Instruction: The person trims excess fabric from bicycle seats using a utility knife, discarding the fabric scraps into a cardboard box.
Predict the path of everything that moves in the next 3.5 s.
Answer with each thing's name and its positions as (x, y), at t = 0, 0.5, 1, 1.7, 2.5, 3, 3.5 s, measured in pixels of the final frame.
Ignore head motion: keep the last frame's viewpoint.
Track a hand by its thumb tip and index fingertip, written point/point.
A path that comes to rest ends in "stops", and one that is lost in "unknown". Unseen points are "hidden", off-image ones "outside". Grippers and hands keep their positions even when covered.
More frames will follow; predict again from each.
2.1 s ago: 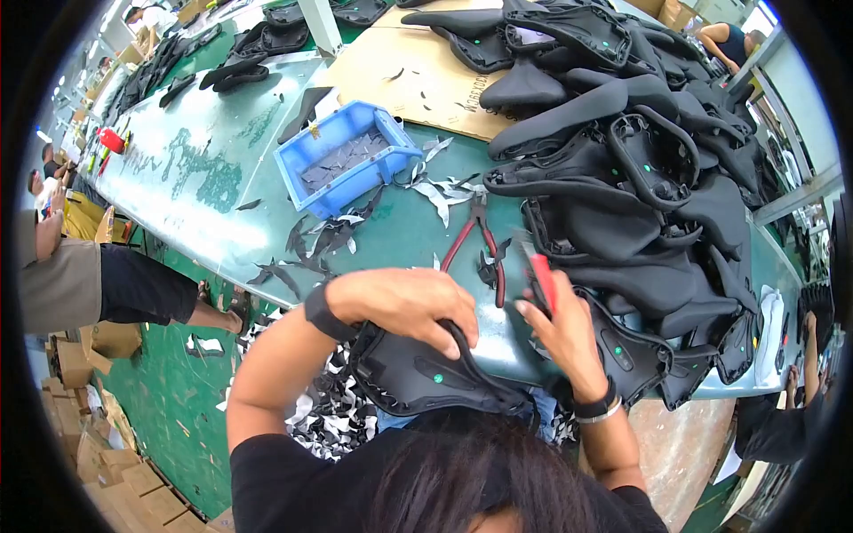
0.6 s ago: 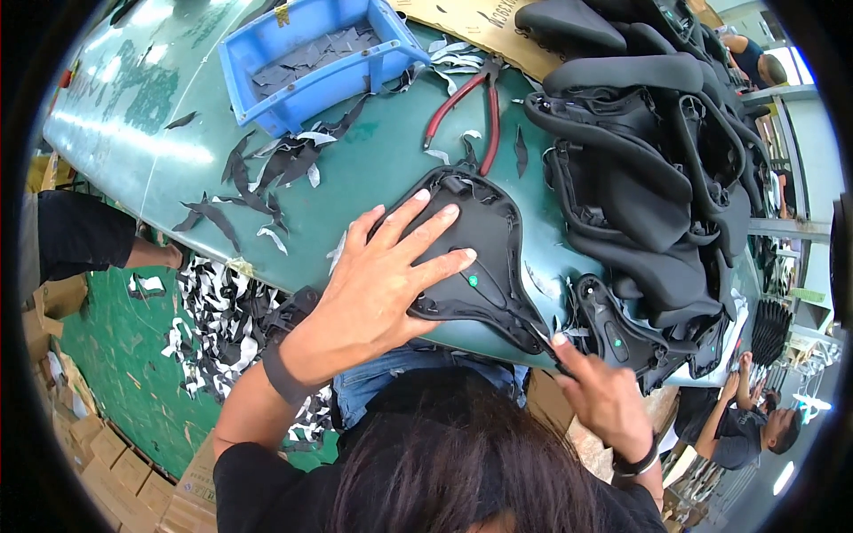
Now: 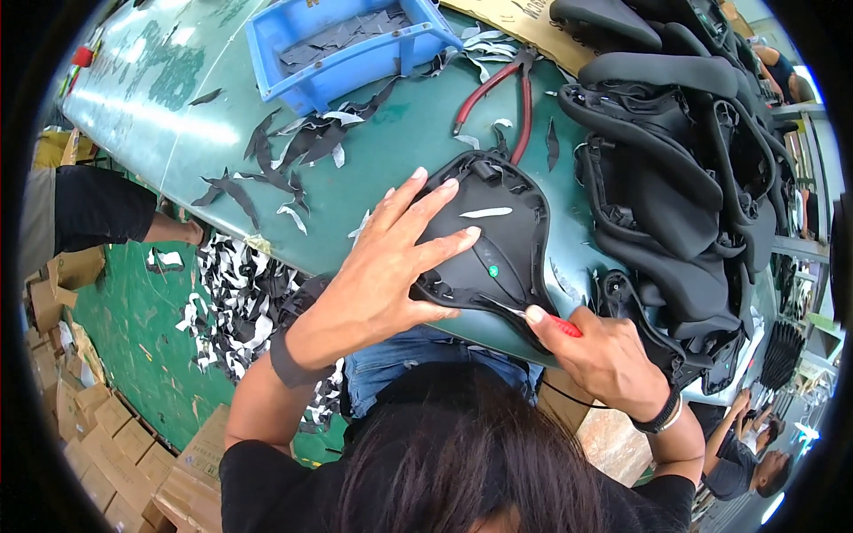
red utility knife: (549, 321) (554, 328) (624, 315) (653, 385) (570, 287) (551, 303) (548, 329)
black bicycle seat: (485, 247) (474, 241) (491, 284) (466, 263) (431, 249) (438, 253) (446, 252)
left hand: (441, 312)/(478, 233) (465, 285)/(403, 238) (504, 261)/(541, 237) (500, 300)/(493, 291) (504, 273)/(496, 286) (507, 286)/(489, 303) (499, 282)/(483, 306)
right hand: (568, 347)/(527, 311) (532, 360)/(553, 316) (616, 340)/(625, 297) (656, 415)/(638, 375) (563, 316)/(578, 266) (574, 334)/(557, 295) (542, 363)/(562, 311)

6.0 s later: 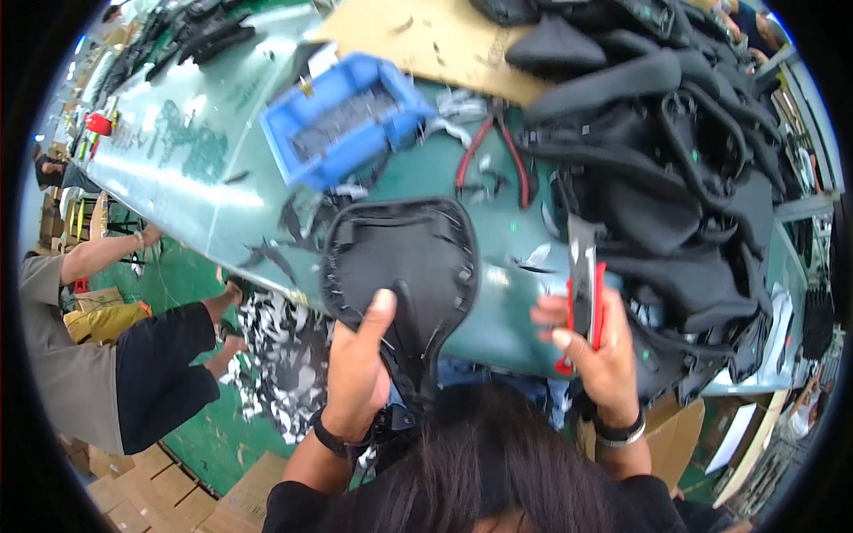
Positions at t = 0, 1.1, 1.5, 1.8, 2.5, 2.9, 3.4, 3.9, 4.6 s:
red utility knife: (584, 290) (567, 314) (606, 323) (581, 333) (562, 355) (520, 336) (571, 355) (538, 342) (556, 306)
black bicycle seat: (504, 9) (399, 52) (398, 282) (474, 293) (474, 278) (479, 274) (475, 276) (469, 246) (456, 270)
left hand: (389, 286)/(390, 258) (367, 12)/outside (361, 246)/(386, 208) (453, 304)/(468, 239) (446, 340)/(457, 280) (450, 334)/(470, 278) (444, 340)/(465, 283) (439, 281)/(409, 247) (514, 298)/(502, 294)
right hand: (556, 332)/(572, 286) (540, 341)/(547, 319) (586, 336)/(601, 304) (564, 356)/(584, 320) (573, 387)/(562, 342) (541, 357)/(506, 328) (588, 380)/(559, 345) (520, 368)/(530, 334) (542, 335)/(552, 294)

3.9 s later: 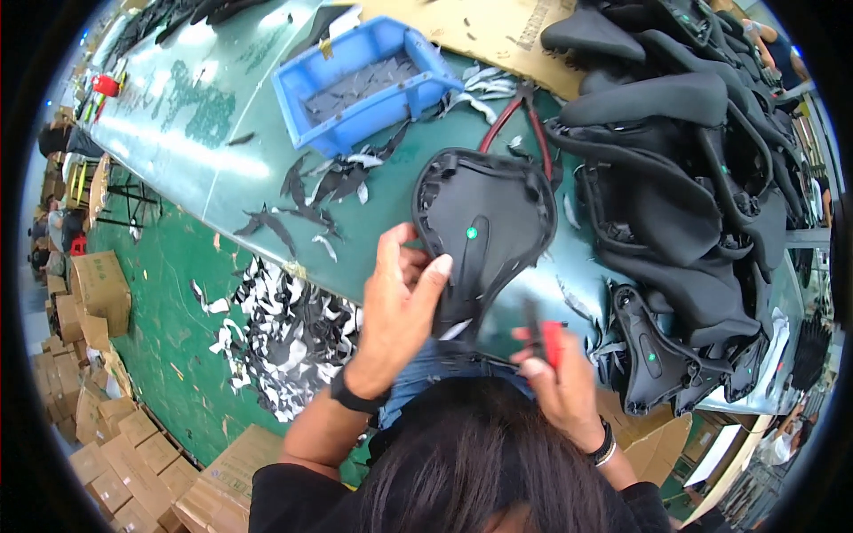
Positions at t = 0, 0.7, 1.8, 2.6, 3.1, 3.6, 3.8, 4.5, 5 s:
red utility knife: (544, 338) (565, 303) (556, 337) (568, 317) (562, 324) (535, 343) (571, 335) (605, 293) (547, 324)
black bicycle seat: (480, 229) (464, 255) (471, 254) (496, 256) (461, 275) (465, 284) (469, 293) (386, 151) hidden
left hand: (445, 264)/(415, 226) (523, 290)/(511, 284) (523, 306)/(515, 301) (566, 196)/(546, 182) (447, 290)/(422, 254) (454, 313)/(414, 288) (459, 330)/(425, 302) (355, 161)/(378, 135) (581, 35)/(589, 1)
right hand: (522, 365)/(535, 329) (549, 331)/(562, 289) (556, 367)/(563, 321) (563, 346)/(581, 300) (556, 354)/(571, 309) (527, 377)/(554, 319) (545, 367)/(588, 314) (562, 317)/(592, 282) (514, 344)/(545, 311)

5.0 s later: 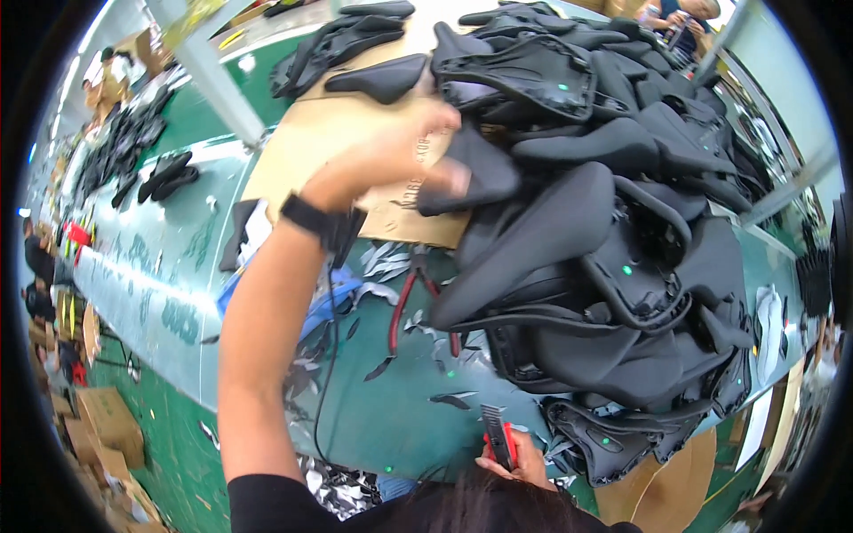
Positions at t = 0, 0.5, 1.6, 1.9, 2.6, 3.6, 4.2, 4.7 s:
red utility knife: (498, 440) (510, 432) (488, 432) (527, 474) (515, 462) (475, 436) (729, 500) (724, 449)
black bicycle seat: (473, 173) (266, 336) (427, 410) (429, 415) (422, 417) (384, 412) (378, 434) (378, 434)
black bicycle seat: (610, 440) (610, 440) (610, 440) (610, 440) (610, 440) (610, 440) (636, 445) (543, 189)
left hand: (450, 176)/(453, 124) (162, 279)/(149, 228) (414, 464)/(409, 428) (414, 463)/(411, 430) (412, 462)/(400, 426) (371, 438)/(349, 417) (610, 445)/(634, 424) (512, 348)/(457, 266)
right hand: (473, 464)/(493, 430) (490, 455)/(502, 426) (501, 463)/(485, 430) (530, 490)/(517, 460) (539, 481)/(506, 459) (468, 471)/(461, 424) outside/(779, 453) (712, 470)/(738, 401)

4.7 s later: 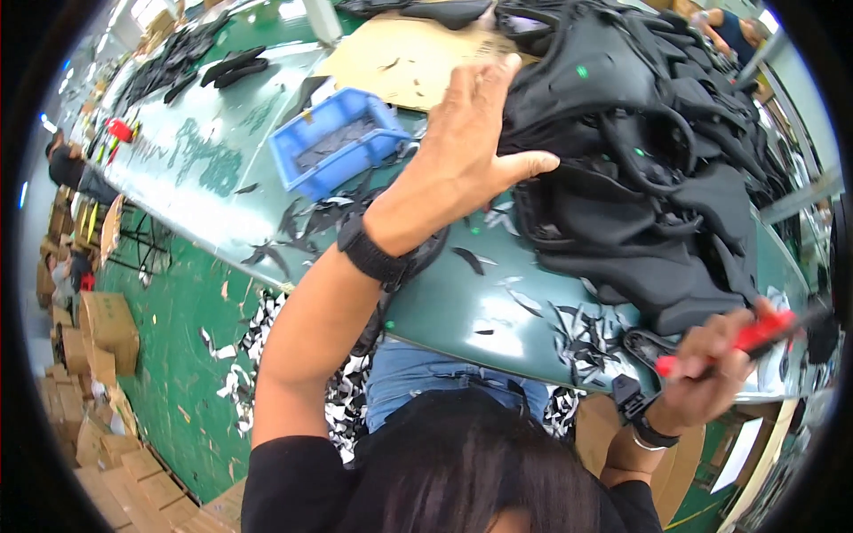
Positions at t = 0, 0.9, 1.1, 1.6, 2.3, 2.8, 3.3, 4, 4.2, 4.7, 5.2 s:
red utility knife: (749, 340) (516, 287) (514, 283) (532, 312) (520, 314) (530, 314) (506, 310) (489, 350) (540, 322) (486, 295) (507, 219)
black bicycle seat: (407, 253) (439, 273) (434, 253) (435, 259) (434, 264) (448, 286) (413, 288) (431, 305) (435, 309) (414, 296) (450, 267)
black bicycle seat: (584, 73) (403, 99) stops
left hand: (551, 152)/(517, 72) (457, 256)/(460, 239) (486, 290)/(474, 278) (487, 292)/(480, 293) (482, 304)/(473, 301) (463, 273)/(479, 229) (405, 303)/(388, 280) (434, 338)/(393, 314) (428, 342)/(395, 313) (413, 316)/(391, 294) (476, 303)/(461, 290)
right hand: (740, 354)/(758, 292) (498, 309)/(509, 280) (498, 308)/(510, 280) (528, 334)/(543, 283) (522, 345)/(518, 295) (535, 342)/(534, 295) (506, 336)/(516, 289) (474, 382)/(506, 338) (509, 349)/(552, 304) (460, 329)/(480, 286) (492, 260)/(499, 230)

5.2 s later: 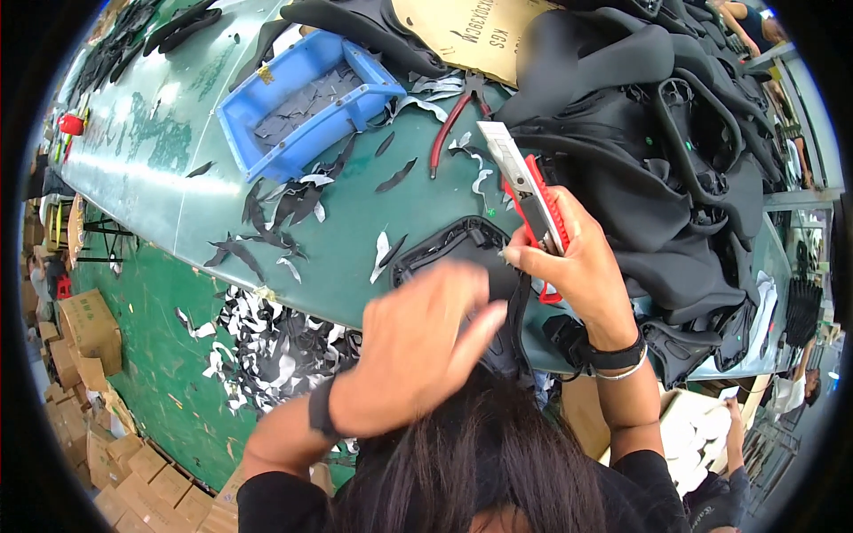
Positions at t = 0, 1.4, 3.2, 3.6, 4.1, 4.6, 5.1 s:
red utility knife: (530, 203) (668, 276) (571, 331) (532, 319) (553, 303) (538, 285) (520, 288)
black bicycle seat: (467, 273) outside hidden hidden hidden hidden hidden
black bicycle seat: (371, 27) (371, 27) (476, 260) (477, 255) (459, 252) (452, 292) (391, 270)
left hand: (499, 315)/(479, 297) outside (444, 320)/(449, 246) (448, 319)/(442, 256) (428, 306)/(381, 279) (454, 254)/(455, 231) (457, 269)/(446, 286)
right hand: (512, 254)/(519, 214) (622, 278)/(663, 239) (570, 355)/(568, 310) (553, 340)/(505, 309) (536, 335)/(557, 285) (524, 306)/(538, 273) (516, 318)/(523, 272)

